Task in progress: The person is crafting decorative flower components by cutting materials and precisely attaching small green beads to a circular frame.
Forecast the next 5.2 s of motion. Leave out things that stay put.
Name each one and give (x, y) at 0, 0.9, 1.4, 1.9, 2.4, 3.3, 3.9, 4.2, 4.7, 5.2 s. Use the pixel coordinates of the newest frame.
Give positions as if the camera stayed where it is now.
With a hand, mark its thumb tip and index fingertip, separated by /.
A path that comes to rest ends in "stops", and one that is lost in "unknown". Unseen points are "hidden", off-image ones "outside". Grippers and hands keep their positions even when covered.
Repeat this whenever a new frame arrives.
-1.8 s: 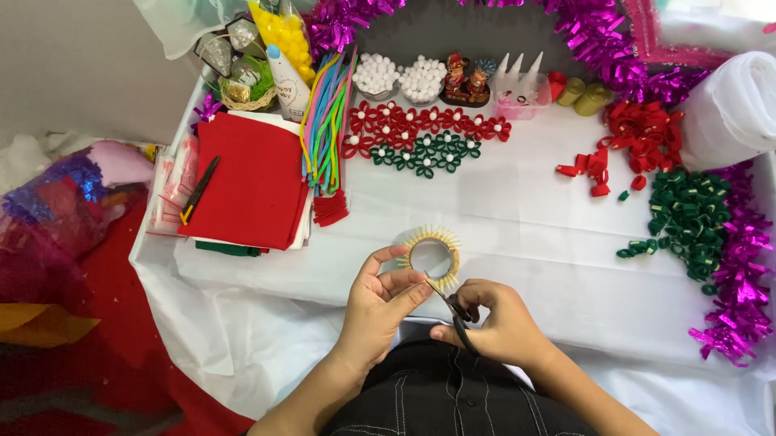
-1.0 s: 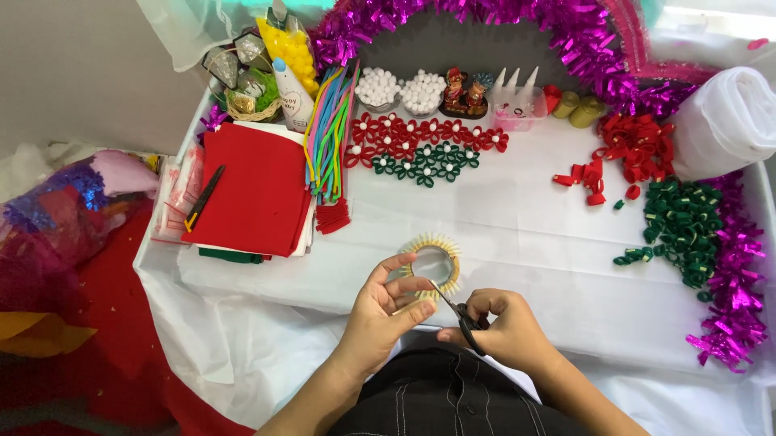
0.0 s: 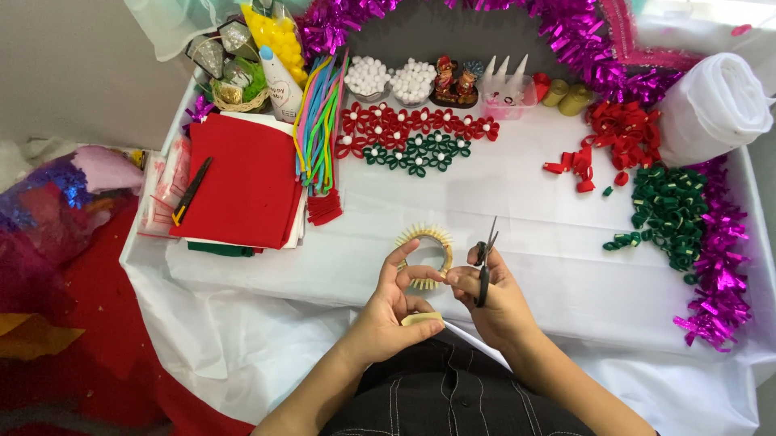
black-handled scissors: (485, 259) (468, 229) (469, 246) (442, 306) (443, 306) (482, 295) (487, 255) (479, 241) (468, 235) (471, 233)
pale yellow tape strip: (421, 319) (383, 299) (393, 290) (404, 289) (405, 284) (407, 297) (416, 298) (398, 290) (390, 291) (385, 292)
left hand: (441, 324)/(417, 243) (398, 302)/(373, 244) (395, 288)/(376, 246) (408, 283)/(391, 242) (412, 287)/(392, 243) (393, 285)/(404, 234) (404, 287)/(403, 238) (382, 279)/(384, 239) (378, 279)/(380, 243) (373, 280)/(376, 244)
right hand: (452, 279)/(472, 261) (459, 247)/(470, 226) (443, 261)/(464, 244) (422, 330)/(458, 319) (423, 328)/(461, 318) (460, 323)/(455, 281) (458, 269)/(483, 251) (457, 260)/(476, 240) stops

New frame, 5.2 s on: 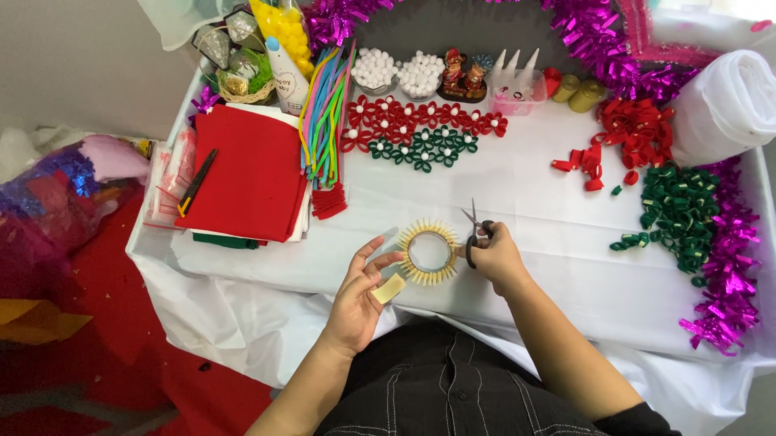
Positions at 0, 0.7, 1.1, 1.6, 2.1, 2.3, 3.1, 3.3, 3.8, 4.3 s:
black-handled scissors: (477, 230) (476, 229) (460, 292) (454, 290) (454, 290) (455, 290) (499, 252) (500, 254) (477, 237) (470, 229)
pale yellow tape strip: (388, 288) (394, 288) (402, 278) (411, 266) (413, 269) (411, 271) (422, 295) (434, 305) (399, 279) (396, 278)
left hand: (377, 276)/(380, 240) (383, 277)/(385, 244) (408, 266)/(395, 236) (426, 265)/(396, 223) (432, 266)/(405, 226) (431, 266)/(403, 222) (441, 304)/(419, 226) (452, 314)/(426, 231) (411, 280)/(383, 223) (408, 280)/(383, 227)
right hand: (458, 252)/(479, 234) (462, 248)/(481, 232) (438, 313)/(450, 292) (437, 315)/(453, 304) (437, 310)/(459, 307) (438, 309)/(462, 308) (459, 278)/(477, 250) (461, 272)/(485, 249) (464, 255)/(482, 237) (462, 252)/(478, 231)

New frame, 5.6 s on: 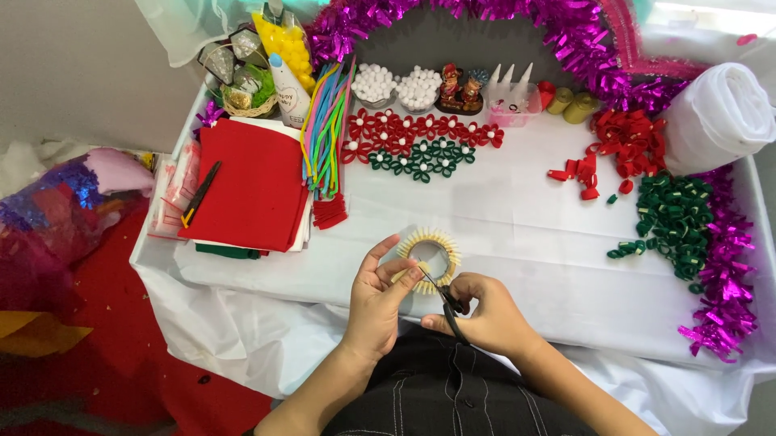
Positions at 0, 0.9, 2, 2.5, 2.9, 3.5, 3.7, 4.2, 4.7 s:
black-handled scissors: (446, 300) (445, 299) (492, 269) (496, 258) (439, 240) (529, 257) (530, 257) (514, 256) (518, 250)
ring fringed with cream strips: (429, 259) (429, 259) (429, 259) (429, 259) (429, 259) (428, 259) (429, 259) (415, 237) (365, 218)
pale yellow tape strip: (405, 272) (408, 273) (417, 302) (366, 254) (358, 257) hidden hidden hidden hidden
left hand: (418, 271)/(397, 239) (421, 273)/(403, 242) (430, 309)/(410, 237) (371, 264)/(342, 230) (365, 265)/(338, 236) (417, 297)/(423, 271) (413, 291)/(423, 272) (405, 268)/(406, 255) (365, 253)/(363, 240)
right hand: (428, 322)/(453, 314) (428, 317)/(455, 315) (448, 290)/(469, 265) (465, 269)/(493, 246) (429, 264)/(441, 231) (523, 280)/(545, 244) (519, 283)/(543, 243) (515, 273)/(534, 255) (418, 269)/(433, 262)

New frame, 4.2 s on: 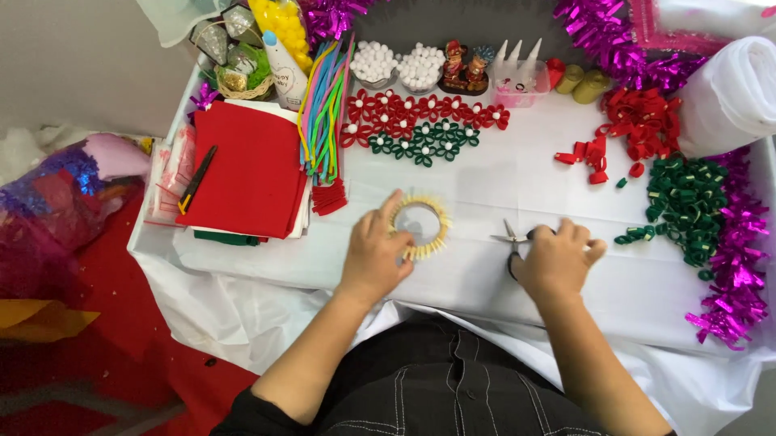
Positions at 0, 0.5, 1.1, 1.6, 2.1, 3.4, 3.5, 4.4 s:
ring fringed with cream strips: (417, 225) (365, 206) (375, 216) (435, 241) stops
pale yellow tape strip: hidden hidden hidden hidden (414, 236) (406, 239) (387, 232) hidden
left hand: (407, 257)/(408, 244) (365, 242)/(364, 229) (377, 249)/(376, 239) (431, 280)/(433, 252) (452, 267)/(449, 257) (438, 280)/(439, 268) (422, 265)/(419, 246) (389, 248)/(390, 246)
right hand: (520, 261)/(540, 242) (420, 257)/(435, 250) (430, 254)/(435, 253) (501, 245)/(488, 250) (460, 261)/(455, 256) (458, 270)/(460, 267) (470, 261)/(471, 258) (473, 238)/(474, 239)

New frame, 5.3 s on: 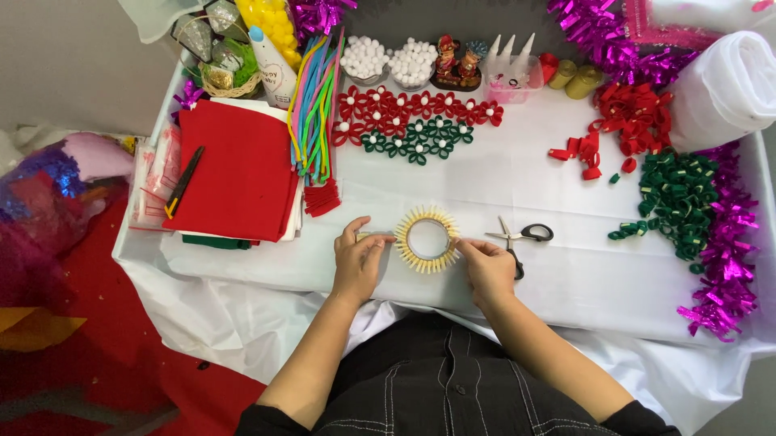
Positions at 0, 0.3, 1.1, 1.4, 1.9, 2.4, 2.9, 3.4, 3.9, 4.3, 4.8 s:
black-handled scissors: (517, 240) (517, 240) (515, 252) (535, 244) (474, 304) (476, 303) (480, 304) (477, 302) (482, 311) (532, 253) (508, 239)
pale yellow tape strip: hidden hidden (383, 246) (409, 243) (437, 258) (434, 262) (435, 261) (433, 260) (429, 289) (439, 292) (405, 276)
left hand: (378, 244)/(392, 241) (372, 242)/(388, 239) (390, 248)/(367, 215) (412, 248)/(394, 216) (442, 261)/(424, 228) (445, 265)/(430, 233) (449, 264)/(434, 235) (446, 266)/(442, 241) (428, 271)/(456, 267) (426, 272)/(459, 253) (394, 260)/(414, 229)
right hand: (454, 243)/(461, 247) (454, 244)/(463, 250) (520, 267)/(538, 242) (537, 262)/(556, 249) (459, 336)/(491, 312) (459, 324)/(496, 313) (461, 327)/(492, 317) (461, 321)/(497, 316) (488, 324)/(487, 335) (486, 273)/(511, 248) (478, 250)/(508, 230)

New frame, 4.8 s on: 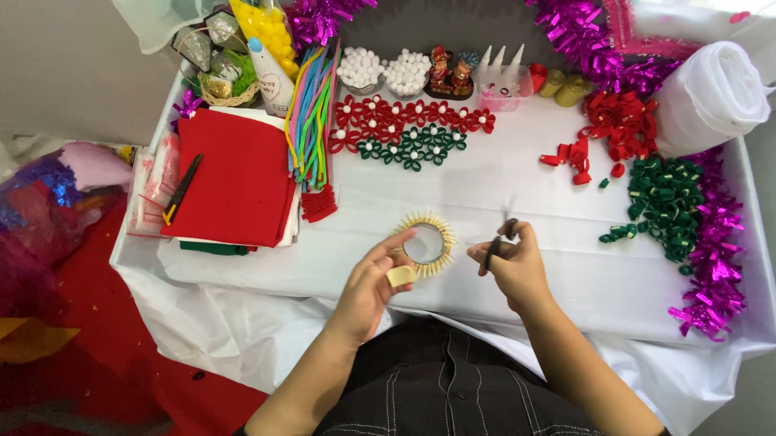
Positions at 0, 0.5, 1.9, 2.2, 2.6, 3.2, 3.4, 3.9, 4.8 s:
black-handled scissors: (501, 239) (473, 226) (440, 286) (440, 286) (448, 290) (503, 265) (500, 252) (483, 243) (477, 234)
pale yellow tape strip: (400, 276) (381, 272) (408, 260) (407, 260) (406, 274) (413, 296) (432, 303) (397, 282) (387, 283)
left hand: (389, 260)/(409, 230) (367, 256)/(386, 228) (418, 261)/(405, 225) (417, 261)/(408, 229) (415, 277)/(423, 249) (404, 281)/(434, 253) (424, 290)/(446, 260) (381, 268)/(405, 246) (371, 270)/(396, 252)
right hand: (472, 252)/(501, 232) (453, 250)/(476, 229) (424, 308)/(459, 305) (426, 308)/(459, 308) (430, 306)/(465, 308) (466, 290)/(481, 256) (457, 271)/(483, 251) (456, 258)/(482, 244) (455, 253)/(478, 241)

